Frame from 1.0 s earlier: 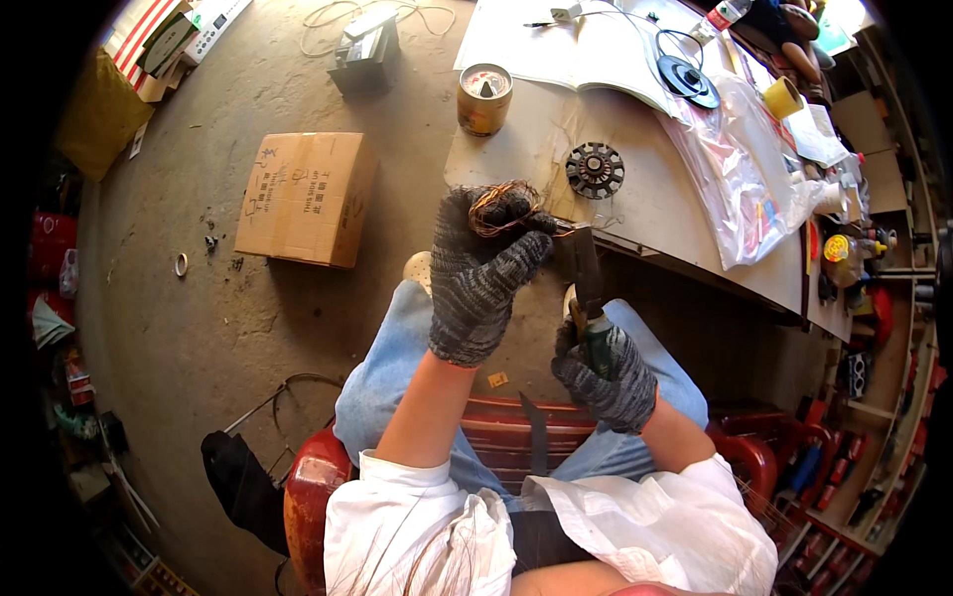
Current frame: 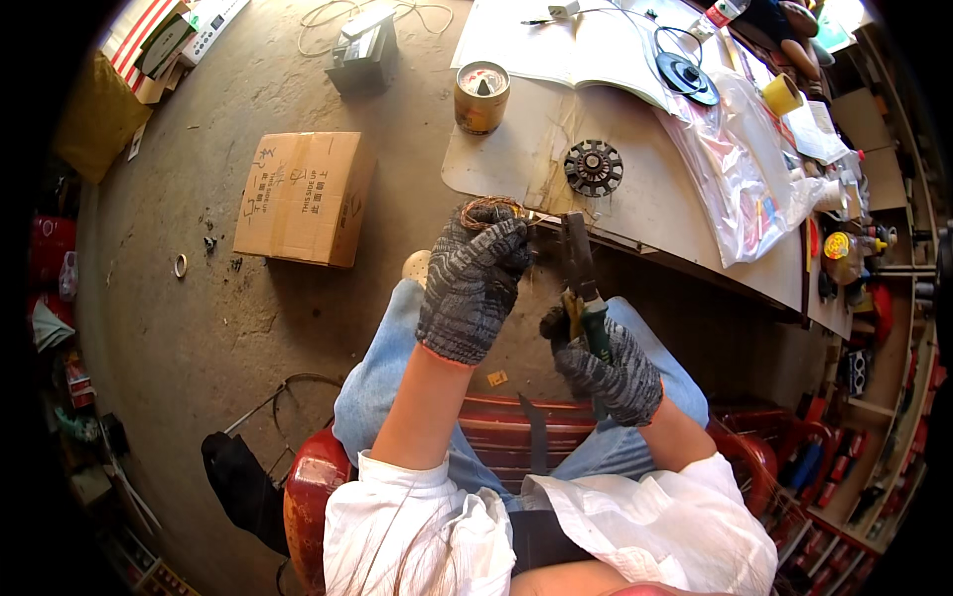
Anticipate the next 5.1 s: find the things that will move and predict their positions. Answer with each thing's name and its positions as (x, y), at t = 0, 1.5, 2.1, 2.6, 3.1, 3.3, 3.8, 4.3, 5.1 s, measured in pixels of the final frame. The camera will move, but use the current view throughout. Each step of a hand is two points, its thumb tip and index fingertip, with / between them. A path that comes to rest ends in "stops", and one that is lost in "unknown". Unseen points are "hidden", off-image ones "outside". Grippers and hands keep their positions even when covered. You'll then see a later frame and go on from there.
coil of copper wire: (493, 213) (483, 209) (480, 209) (451, 205) (468, 206) (485, 211) (508, 212) (512, 217) (494, 235)
pliers with green and yellow handles: (585, 288) (581, 290) (581, 292) (554, 304) (581, 318) (598, 313) (610, 309) (606, 324) (593, 322)
left hand: (513, 227)/(510, 215) (506, 225)/(501, 210) (502, 226)/(500, 211) (477, 218)/(466, 201) (503, 222)/(483, 202) (521, 230)/(503, 212) (526, 241)/(517, 201) (549, 263)/(522, 210) (538, 282)/(502, 221)
right hand: (554, 357)/(553, 328) (557, 359)/(550, 326) (552, 356)/(554, 325) (541, 353)/(549, 320) (570, 395)/(550, 349) (583, 378)/(555, 342) (621, 379)/(566, 356) (603, 406)/(564, 344) (566, 396)/(552, 364)

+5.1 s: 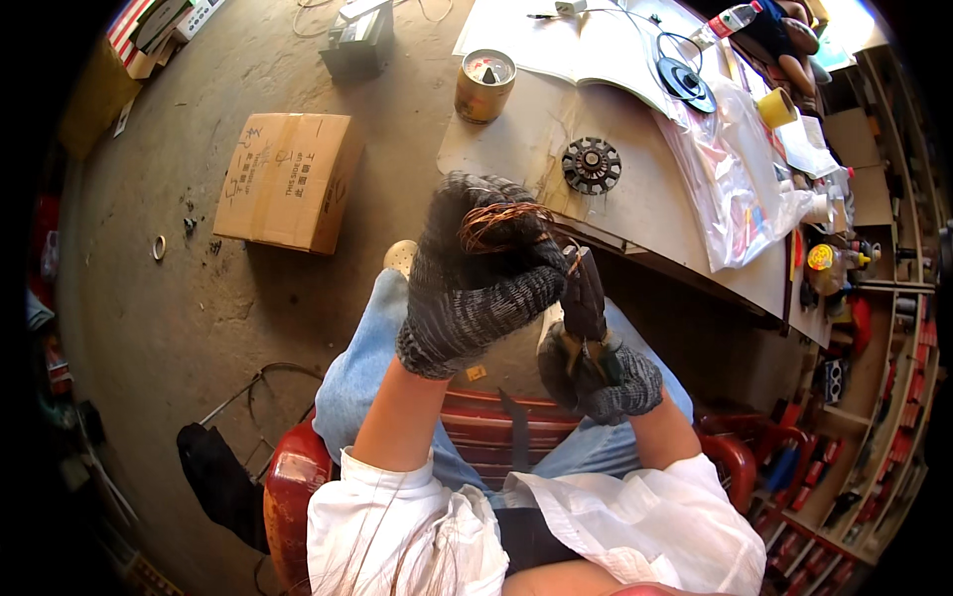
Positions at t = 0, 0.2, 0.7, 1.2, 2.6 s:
coil of copper wire: (505, 226) (500, 238) (520, 261) (538, 272) (524, 266)
left hand: (547, 278)/(513, 212) (536, 266)/(514, 222) (550, 265)/(527, 242) (553, 264)/(538, 262) (552, 275)/(526, 248)
right hand: (558, 394)/(543, 362) (565, 405)/(548, 360) (554, 387)/(560, 336) (555, 390)/(560, 338) (554, 384)/(551, 351)

